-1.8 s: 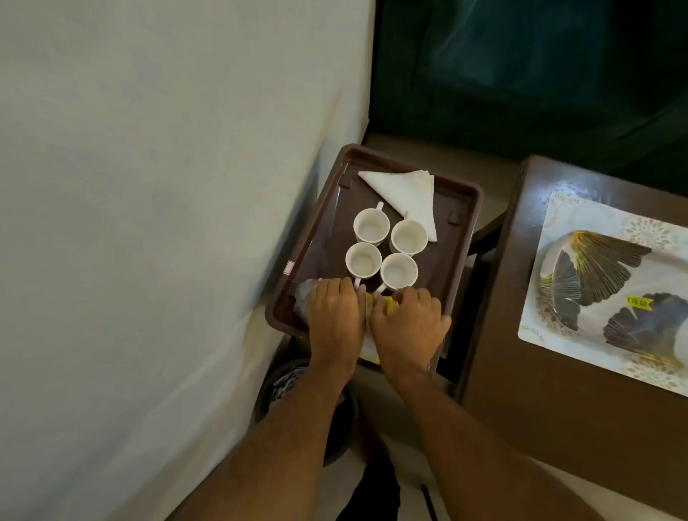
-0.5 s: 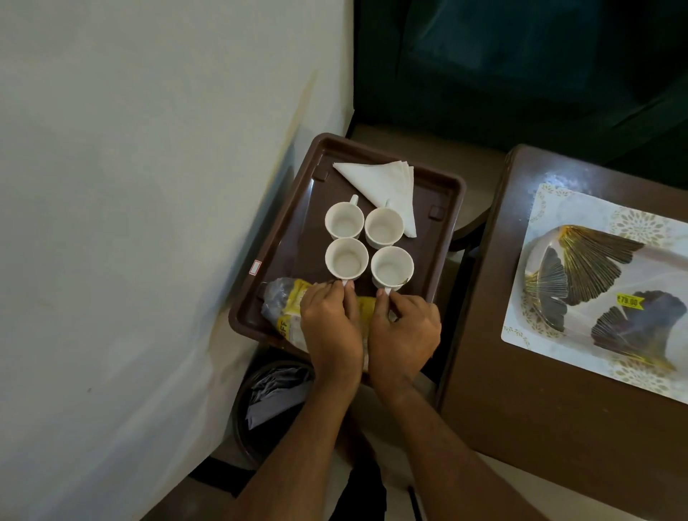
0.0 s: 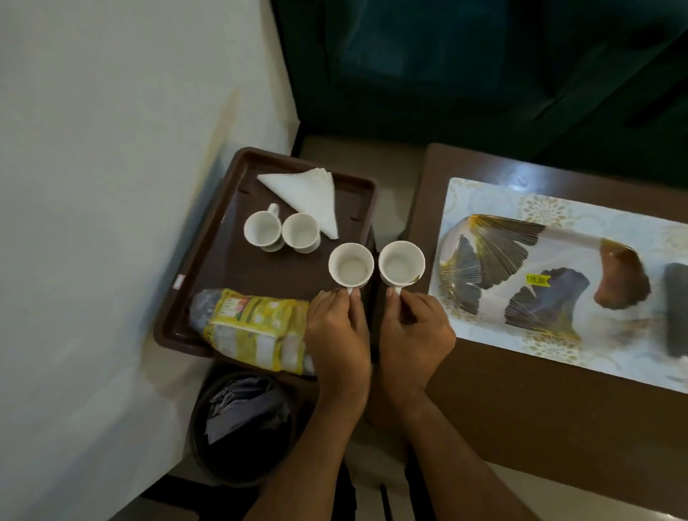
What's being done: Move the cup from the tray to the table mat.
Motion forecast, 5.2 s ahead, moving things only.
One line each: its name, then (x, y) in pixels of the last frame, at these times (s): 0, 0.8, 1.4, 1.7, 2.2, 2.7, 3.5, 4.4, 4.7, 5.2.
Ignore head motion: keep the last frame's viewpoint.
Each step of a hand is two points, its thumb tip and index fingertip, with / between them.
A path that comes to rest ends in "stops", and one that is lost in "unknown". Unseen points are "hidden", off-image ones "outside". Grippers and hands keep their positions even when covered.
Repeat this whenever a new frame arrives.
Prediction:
white cup: (350, 265) (527, 288) (531, 295) stops
white cup: (401, 263) (579, 300) (581, 303) (580, 304) stops
white cup: (263, 230) (263, 230) (263, 230) (263, 230) (263, 230) (263, 230) (273, 228) (264, 228) (263, 230) (281, 220)
white cup: (301, 232) (301, 232) (301, 232) (301, 232) (301, 232) (301, 232) (301, 231) (302, 223) (298, 222) (322, 215)
left hand: (347, 292)/(352, 312) (527, 310)/(527, 321) (533, 317)/(531, 330) (536, 318)/(532, 324) (544, 318)/(520, 310) (435, 273)/(415, 262) (268, 208)/(276, 197) (247, 242)/(249, 241) (255, 245)/(254, 250) (276, 237)/(279, 257)
right hand: (395, 291)/(397, 290) (570, 324)/(569, 325) (574, 327)/(575, 325) (571, 329)/(574, 327) (581, 328)/(597, 331) (473, 279)/(489, 267) (324, 220)/(297, 199) (321, 245)/(324, 249) (305, 241)/(311, 247) (331, 235)/(333, 238)

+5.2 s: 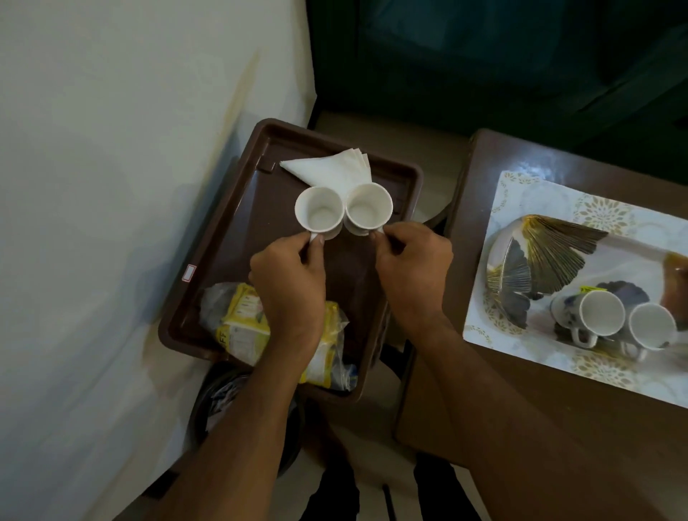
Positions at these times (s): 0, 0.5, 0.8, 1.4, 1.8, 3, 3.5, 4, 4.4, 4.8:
white cup: (319, 211) (502, 220) (601, 236) (601, 254) (616, 250) (609, 257) (608, 257) (599, 261) stops
white cup: (369, 207) (552, 222) (645, 242) (636, 260) (648, 257) (652, 267) (648, 267) stops
left hand: (314, 231)/(316, 255) (499, 240)/(490, 254) (600, 252)/(583, 253) (588, 253)/(577, 262) (642, 262)/(605, 225) (629, 278)/(604, 233) (624, 275)/(605, 228) (622, 307)/(586, 263) (617, 336)/(591, 294) (623, 331)/(595, 291)
right hand: (377, 232)/(378, 235) (569, 247)/(565, 256) (665, 267)/(659, 281) (661, 284)/(658, 287) (642, 269)/(677, 248) (648, 287)/outside (650, 284)/outside (659, 313)/outside (629, 336)/(665, 312) (630, 334)/(667, 310)

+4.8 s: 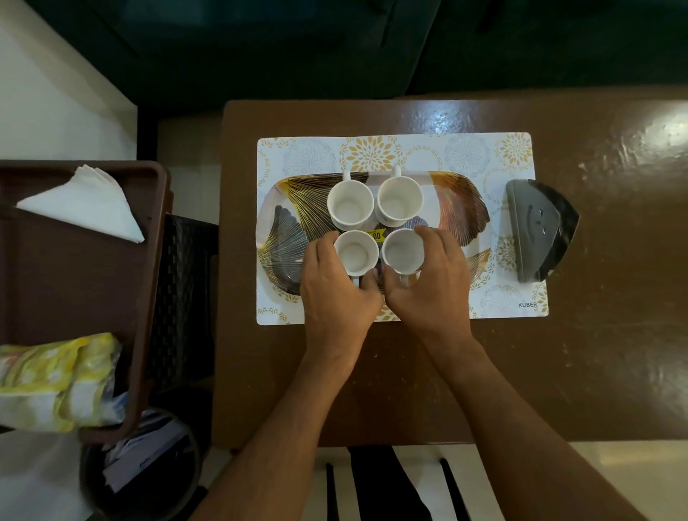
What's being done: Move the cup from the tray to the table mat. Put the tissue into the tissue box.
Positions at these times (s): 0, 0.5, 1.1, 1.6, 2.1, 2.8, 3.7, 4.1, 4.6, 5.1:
folded white tissues: (88, 202) (88, 202) (88, 202) (88, 202) (82, 197) (80, 213) (336, 192) (474, 191) (579, 184) (541, 194)
left hand: (377, 268)/(340, 237) (369, 261)/(327, 224) (174, 235)/(131, 210) (71, 228)/(47, 212) (78, 226)/(63, 211) (48, 222)/(62, 214) (307, 188)/(319, 177) (453, 201)/(447, 189) (538, 225)/(524, 212) (541, 232)/(524, 219)
right hand: (386, 268)/(415, 233) (383, 264)/(420, 225) (197, 234)/(219, 189) (91, 198)/(99, 174) (104, 196)/(106, 172) (72, 205)/(95, 173) (326, 177)/(352, 158) (485, 190)/(506, 168) (609, 197)/(624, 175) (576, 207)/(581, 186)

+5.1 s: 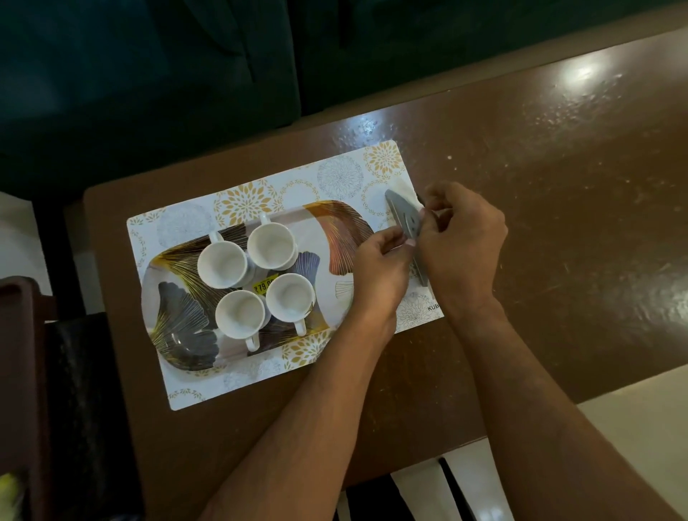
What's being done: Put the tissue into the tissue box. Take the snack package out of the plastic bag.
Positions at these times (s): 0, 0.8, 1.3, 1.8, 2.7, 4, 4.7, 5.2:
folded white tissues: (412, 201) (441, 216) (441, 216) hidden hidden hidden hidden hidden
clear plastic zip bag: (10, 496) (10, 496) (10, 496) (10, 496) outside outside outside outside
yellow snack packet: (10, 496) (10, 496) (10, 496) (10, 496) outside outside outside outside
left hand: (413, 243)/(402, 231) (315, 231)/(304, 202) (30, 368)/(12, 336) outside outside outside outside outside
right hand: (432, 213)/(430, 192) (349, 213)/(354, 187) (96, 340)/(93, 309) outside outside outside outside outside

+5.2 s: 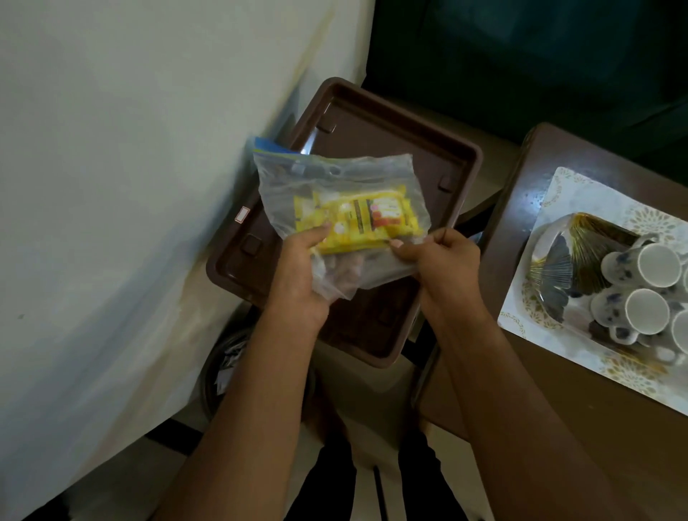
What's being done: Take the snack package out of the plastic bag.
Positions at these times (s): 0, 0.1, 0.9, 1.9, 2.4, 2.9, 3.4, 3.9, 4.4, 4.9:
clear plastic zip bag: (344, 218) (343, 217) (365, 219) (380, 224) (383, 219) (372, 210) (368, 222) (352, 216) (354, 235) (317, 247)
yellow snack packet: (360, 219) (358, 214) (371, 199) (379, 187) (387, 177) (367, 268) stops
left hand: (340, 239)/(340, 230) (346, 246)/(341, 238) (367, 245)/(364, 213) (330, 204)/(330, 203) (309, 194)/(303, 185) (324, 205)/(270, 168) (323, 219)/(276, 198) (363, 237)/(306, 191) (336, 243)/(326, 198) (321, 274)/(308, 231)
right hand: (391, 247)/(422, 247) (394, 247)/(417, 236) (402, 222)/(410, 233) (432, 205)/(455, 210) (462, 174)/(488, 165) (431, 202)/(482, 151) (408, 221)/(464, 181) (371, 204)/(375, 194) (367, 241)/(375, 207) (331, 254)/(319, 236)

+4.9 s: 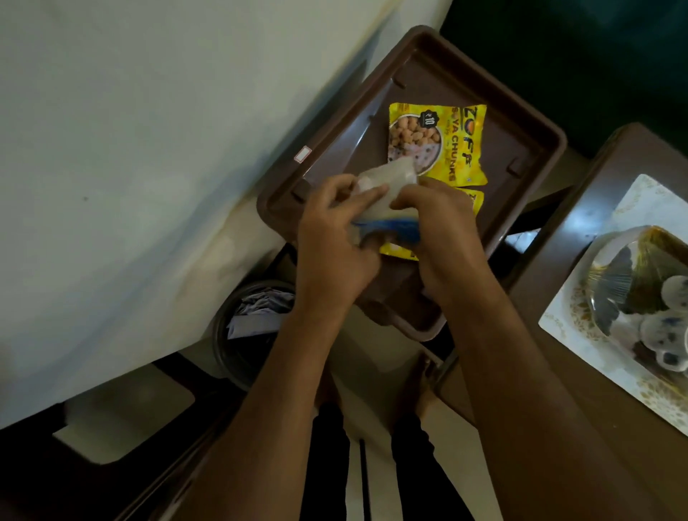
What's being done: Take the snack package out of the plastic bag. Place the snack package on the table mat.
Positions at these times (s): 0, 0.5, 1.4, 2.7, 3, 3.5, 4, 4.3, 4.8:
clear plastic zip bag: (385, 201) (259, 254) (270, 335) (279, 350) hidden hidden hidden hidden hidden
yellow snack packet: (414, 242) (414, 242) (414, 242) (414, 242) (414, 242) (414, 242) (426, 205) (420, 209) (431, 190)
left hand: (380, 231)/(377, 182) (243, 278)/(249, 238) (260, 332)/(256, 333) (246, 250)/(235, 217) (320, 210)/(300, 166) (399, 190)/(390, 160) (375, 233)/(372, 211) (405, 209)/(381, 175) (433, 217)/(418, 175)
right hand: (397, 211)/(390, 189) (288, 263)/(267, 221) (280, 340)/(279, 326) (256, 300)/(255, 240) (325, 237)/(334, 187) (416, 227)/(427, 186) (419, 237)/(453, 171) (419, 225)/(459, 173) (469, 147)/(471, 157)

